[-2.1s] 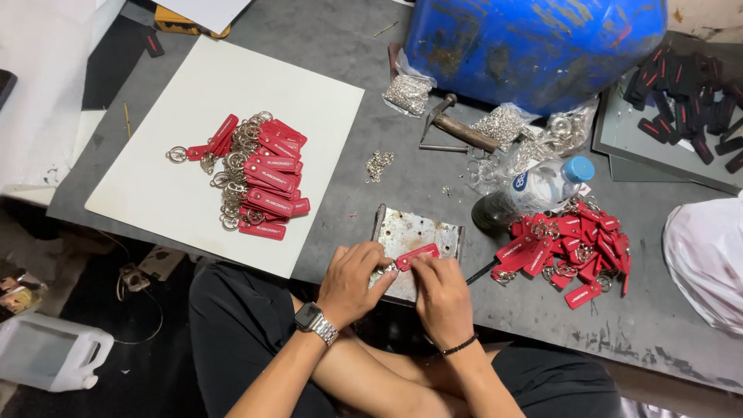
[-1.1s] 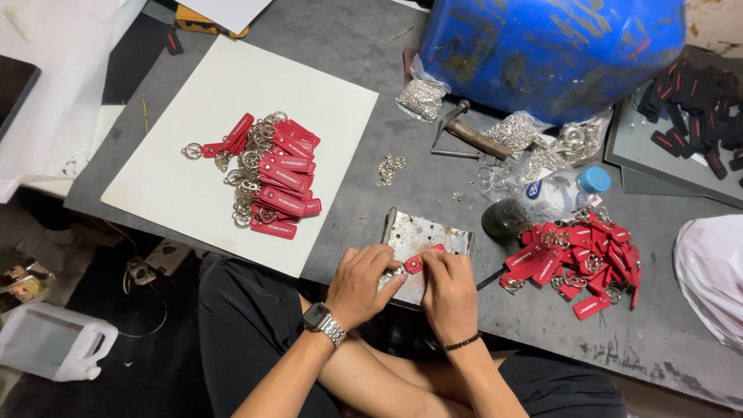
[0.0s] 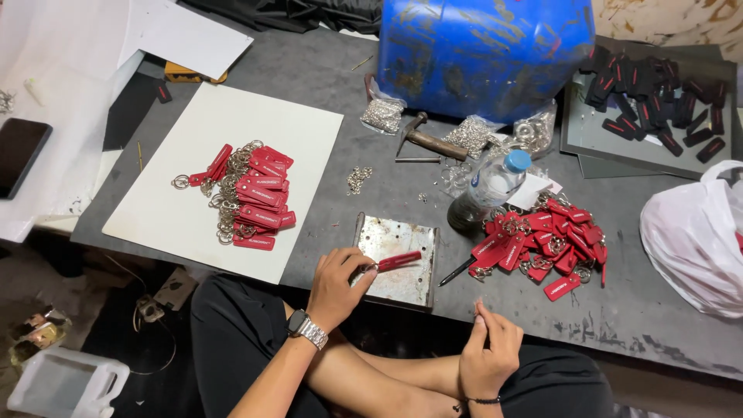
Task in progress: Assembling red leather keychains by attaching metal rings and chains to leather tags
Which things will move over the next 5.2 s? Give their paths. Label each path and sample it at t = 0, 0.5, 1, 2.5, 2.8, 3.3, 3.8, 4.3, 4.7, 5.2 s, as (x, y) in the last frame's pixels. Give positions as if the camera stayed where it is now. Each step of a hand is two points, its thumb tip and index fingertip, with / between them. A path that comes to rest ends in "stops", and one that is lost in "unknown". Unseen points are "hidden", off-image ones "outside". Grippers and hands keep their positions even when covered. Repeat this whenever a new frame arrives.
red leather keychain with metal ring: (397, 261) (412, 296) (390, 299) (383, 323) (383, 324) (389, 324) (389, 324) (395, 275) stops
small brown cloth scrap: (478, 305) (478, 305) (447, 308) (406, 306) (405, 307) (411, 306) (399, 311) (435, 264) (433, 267) (407, 269)
left hand: (372, 272)/(372, 266) (384, 305)/(383, 304) (363, 314)/(363, 316) (352, 330)/(349, 335) (351, 329)/(350, 333) (358, 331)/(371, 326) (365, 331)/(375, 328) (374, 285)/(381, 283) (374, 284)/(377, 280) (375, 286)/(370, 287)
right hand: (478, 321)/(478, 304) (478, 318)/(477, 304) (453, 321)/(451, 309) (414, 321)/(413, 308) (415, 322)/(412, 308) (420, 322)/(419, 307) (411, 327)/(406, 312) (444, 274)/(441, 262) (434, 280)/(441, 260) (411, 273)/(410, 261)

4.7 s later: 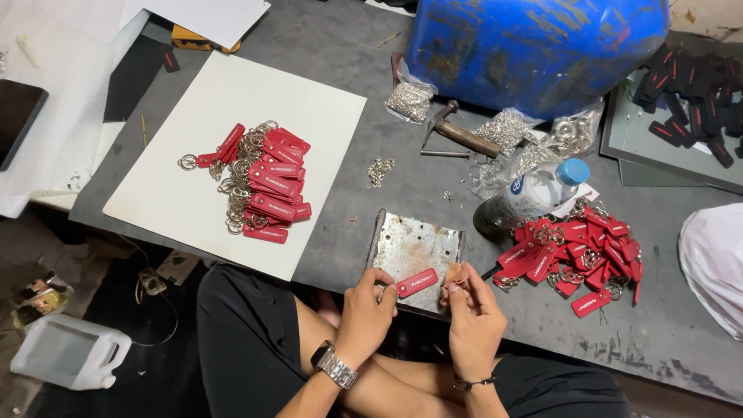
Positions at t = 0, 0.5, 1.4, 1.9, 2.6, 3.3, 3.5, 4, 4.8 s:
small brown cloth scrap: (454, 275) (428, 278) (445, 264) (426, 276) hidden hidden hidden hidden hidden
right hand: (455, 291)/(463, 268) (432, 282)/(432, 269) (448, 267)/(446, 256) (431, 279)/(426, 266) (413, 317)/(401, 300) (418, 280)/(414, 267) (404, 296)/(393, 282) (435, 270)/(429, 256) (395, 331)/(391, 317)

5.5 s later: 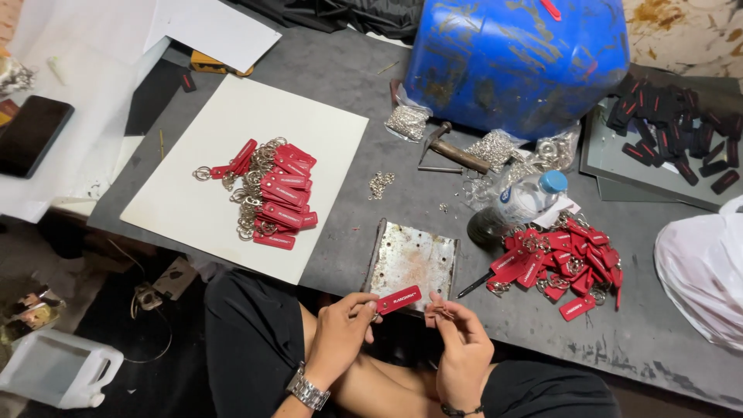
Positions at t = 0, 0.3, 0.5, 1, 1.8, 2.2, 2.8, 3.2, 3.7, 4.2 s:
red leather keychain with metal ring: (397, 300) (360, 291) (325, 274) (286, 207) stops
small brown cloth scrap: (435, 308) (381, 293) (356, 278) (321, 220) (376, 265) (407, 290) (425, 318) (429, 326) (426, 316) (418, 323)
left hand: (372, 308)/(378, 300) (338, 299)/(346, 296) (305, 285)/(315, 279) (266, 207)/(268, 188) (271, 226)/(258, 202) (393, 309)/(394, 290) (429, 329)/(429, 319) (418, 322)/(421, 318) (400, 314)/(408, 303) (402, 312)/(409, 303)
right hand: (442, 318)/(440, 304) (381, 301)/(380, 289) (360, 282)/(355, 270) (327, 222)/(321, 213) (380, 270)/(377, 252) (406, 302)/(413, 270) (434, 327)/(431, 303) (441, 329)/(435, 304) (441, 336)/(442, 325) (421, 344)/(420, 336)

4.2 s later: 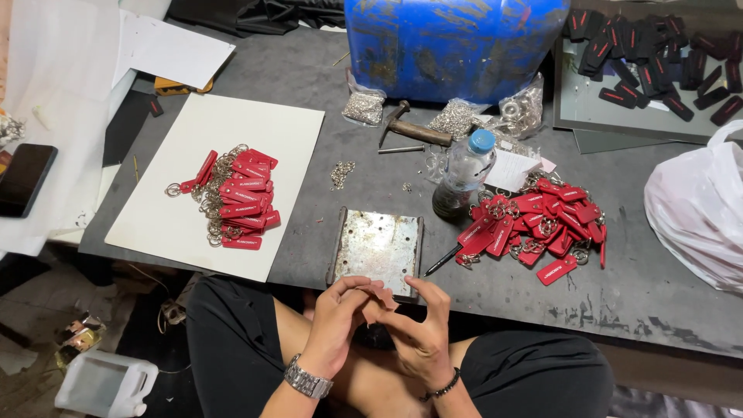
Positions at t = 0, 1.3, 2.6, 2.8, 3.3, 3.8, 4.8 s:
small brown cloth scrap: (378, 302) (379, 257) (378, 256) (378, 259) (376, 260) (378, 261) (384, 279)
left hand: (362, 293)/(371, 283) (363, 256)/(369, 233) (366, 253)/(369, 249) (367, 259)/(371, 249) (363, 255)/(366, 252) (372, 254)/(367, 252) (378, 280)/(383, 279)
right hand: (381, 322)/(377, 314) (389, 267)/(385, 243) (389, 263)/(383, 236) (390, 265)/(381, 244) (388, 265)/(381, 256) (388, 267)/(390, 255) (396, 279)/(399, 257)

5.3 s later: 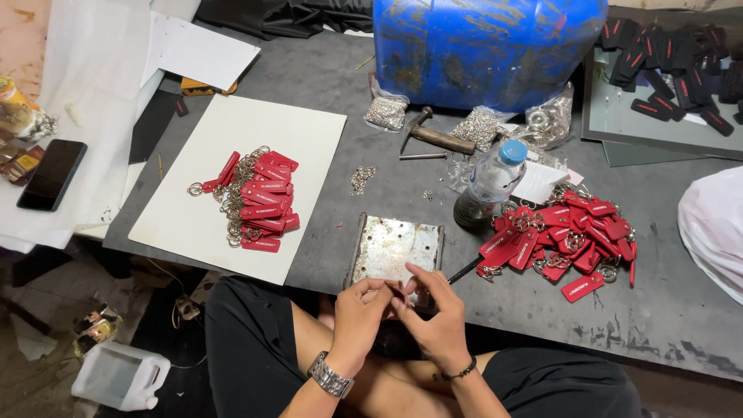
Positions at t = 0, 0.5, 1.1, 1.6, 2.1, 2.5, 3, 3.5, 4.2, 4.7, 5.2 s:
small brown cloth scrap: (397, 300) (406, 301) (405, 310) (401, 308) (397, 295) (398, 300) (400, 299) (396, 291) (403, 280) stops
left hand: (388, 292)/(398, 288) (395, 297)/(397, 296) (385, 299)/(395, 299) (389, 306)/(398, 285) (383, 294)/(387, 291) (378, 297)/(392, 295) (383, 296)/(385, 276) (388, 285)/(389, 275) (381, 273)/(383, 265) (397, 286)/(399, 280) (377, 275)/(381, 272)
right hand: (397, 305)/(404, 266) (409, 298)/(411, 306) (416, 303)/(407, 298) (411, 304)/(404, 276) (410, 301)/(404, 297) (411, 302)/(401, 293) (422, 306)/(405, 278) (408, 296)/(394, 287) (419, 291)/(404, 276) (416, 292)/(404, 281) (417, 292)/(401, 282)

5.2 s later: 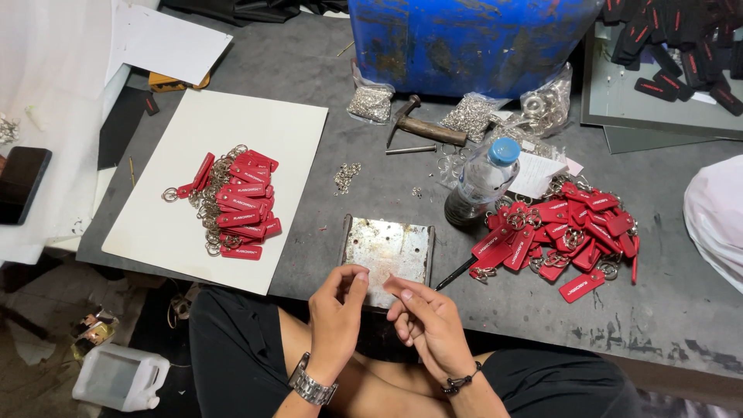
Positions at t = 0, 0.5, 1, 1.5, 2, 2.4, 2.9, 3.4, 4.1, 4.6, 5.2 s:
small brown cloth scrap: (394, 286) (413, 277) (502, 244) (505, 237) (487, 238) (490, 237) (512, 235) (565, 246) (561, 247) (510, 248) (427, 245)
clear plastic bottle with blue cap: (481, 183) (481, 183) (486, 187) (447, 206) (426, 214) (427, 214) (432, 190) (488, 177) stops
red leather keychain with metal ring: (488, 242) (488, 242) (488, 242) (488, 242) (488, 242) (488, 242) (488, 242) (488, 242) (504, 239) (387, 252) (386, 277)
left hand: (363, 280)/(367, 276) (390, 270)/(394, 267) (486, 227)/(464, 161) (427, 229)/(445, 178) (399, 223)/(431, 184) (403, 227)/(435, 186) (441, 216)/(427, 164) (503, 206)/(490, 175) (503, 267)/(505, 254) (379, 273)/(379, 261) (370, 300)/(364, 297)
right hand: (407, 295)/(390, 284) (427, 286)/(407, 275) (510, 257)/(494, 237) (514, 252)/(502, 233) (488, 250)/(480, 230) (492, 249)/(482, 229) (522, 251)/(507, 231) (573, 258)/(561, 237) (567, 258)/(557, 240) (522, 264)/(512, 243) (438, 255)/(424, 241)

